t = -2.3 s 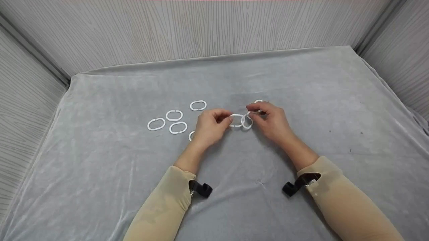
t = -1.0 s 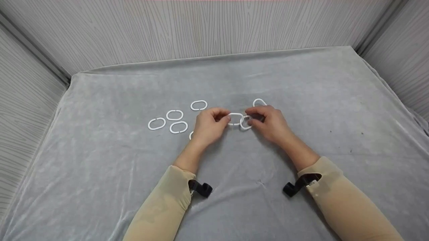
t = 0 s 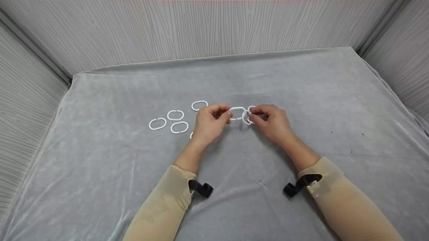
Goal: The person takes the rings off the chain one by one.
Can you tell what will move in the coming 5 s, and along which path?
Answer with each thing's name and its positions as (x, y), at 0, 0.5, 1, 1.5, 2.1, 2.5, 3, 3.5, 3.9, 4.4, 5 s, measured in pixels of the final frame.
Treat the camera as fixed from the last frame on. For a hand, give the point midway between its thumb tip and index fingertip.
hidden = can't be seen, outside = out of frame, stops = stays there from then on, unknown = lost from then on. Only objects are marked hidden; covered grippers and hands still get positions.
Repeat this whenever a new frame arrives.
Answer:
white plastic C-ring: (247, 117) (248, 112) (248, 113) (247, 116) (244, 120) (244, 122) (243, 123) stops
white plastic C-ring: (251, 116) (251, 114) (252, 114) (251, 116) (248, 122) (247, 123) stops

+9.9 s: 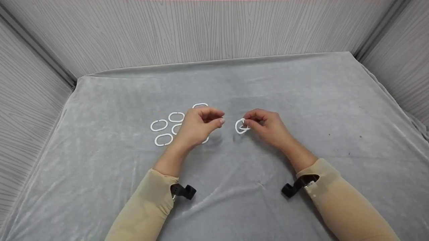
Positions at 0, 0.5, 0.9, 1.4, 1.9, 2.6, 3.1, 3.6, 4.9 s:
white plastic C-ring: (241, 126) (242, 125) (241, 125) (237, 124) (233, 121) stops
white plastic C-ring: (245, 128) (245, 127) (245, 127) (244, 126) (239, 124) stops
left hand: (221, 116) (232, 119) (235, 123) (231, 120) (225, 117) stops

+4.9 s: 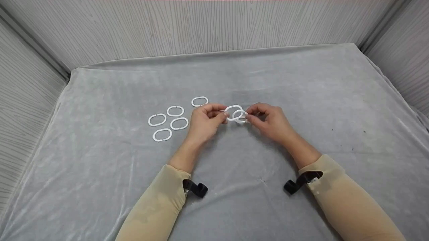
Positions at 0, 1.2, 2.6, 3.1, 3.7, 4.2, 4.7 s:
white plastic C-ring: (233, 112) (235, 121) (236, 124) (236, 125) stops
white plastic C-ring: (241, 116) (240, 120) (240, 123) stops
left hand: (225, 109) (228, 113) (230, 116) stops

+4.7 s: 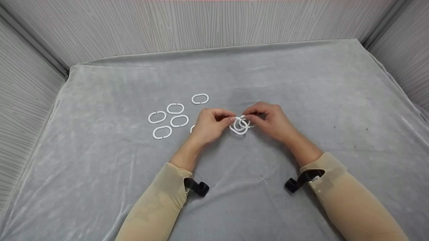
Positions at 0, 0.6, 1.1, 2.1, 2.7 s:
white plastic C-ring: (238, 125) (236, 123) (232, 116) (222, 97) (223, 98)
left hand: (233, 115) (231, 112) (225, 106) (213, 90) (214, 92)

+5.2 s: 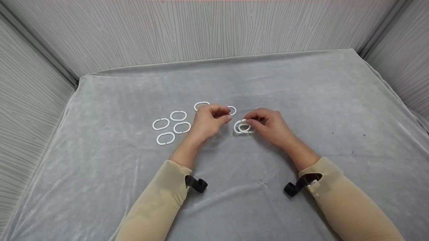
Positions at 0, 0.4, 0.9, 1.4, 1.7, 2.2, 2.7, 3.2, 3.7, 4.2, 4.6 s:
white plastic C-ring: hidden (242, 125) (242, 125) (242, 125) (242, 125) (241, 124) (238, 120) (236, 117) (234, 113) stops
white plastic C-ring: hidden (246, 129) (246, 129) (245, 129) (245, 130) (243, 129) (241, 124) (242, 123) (242, 121) (244, 117) (245, 115)

